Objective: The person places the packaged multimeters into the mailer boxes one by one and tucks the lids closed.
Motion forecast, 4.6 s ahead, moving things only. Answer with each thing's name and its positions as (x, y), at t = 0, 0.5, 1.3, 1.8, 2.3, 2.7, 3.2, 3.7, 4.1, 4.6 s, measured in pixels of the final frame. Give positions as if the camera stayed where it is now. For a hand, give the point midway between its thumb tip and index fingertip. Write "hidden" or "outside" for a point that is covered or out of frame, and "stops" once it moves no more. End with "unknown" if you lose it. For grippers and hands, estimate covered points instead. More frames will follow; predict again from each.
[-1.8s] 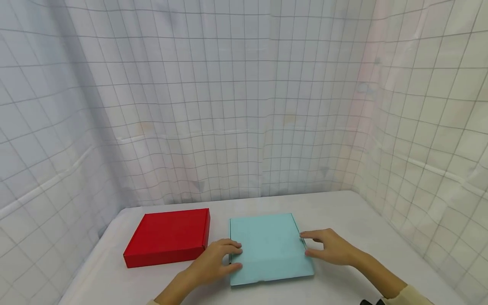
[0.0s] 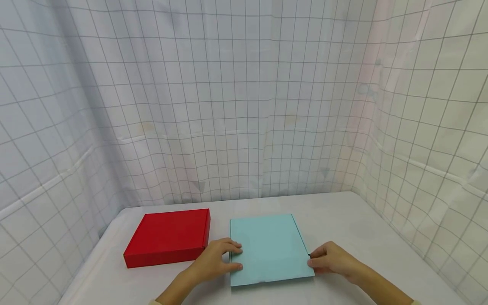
light blue mailer box: (268, 248) (268, 249) (267, 248) (267, 248) (267, 246) (267, 245) (266, 245) (267, 246) (267, 244) (271, 234)
left hand: (236, 258) (235, 260) (234, 261) (235, 263) (234, 261) (234, 260) (234, 261) (226, 251) (226, 251) (233, 242)
right hand: (301, 261) (292, 251) (290, 254) (290, 254) (290, 254) (289, 253) (290, 254) (294, 246) (295, 248) (297, 239)

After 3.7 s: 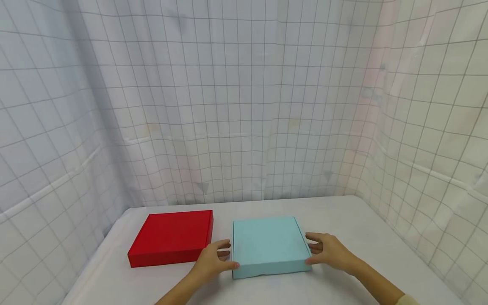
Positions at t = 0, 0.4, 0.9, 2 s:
light blue mailer box: (269, 247) (269, 246) (273, 236) (274, 229)
left hand: (228, 252) (229, 252) (235, 243) (236, 236)
right hand: (296, 248) (297, 250) (299, 241) (298, 234)

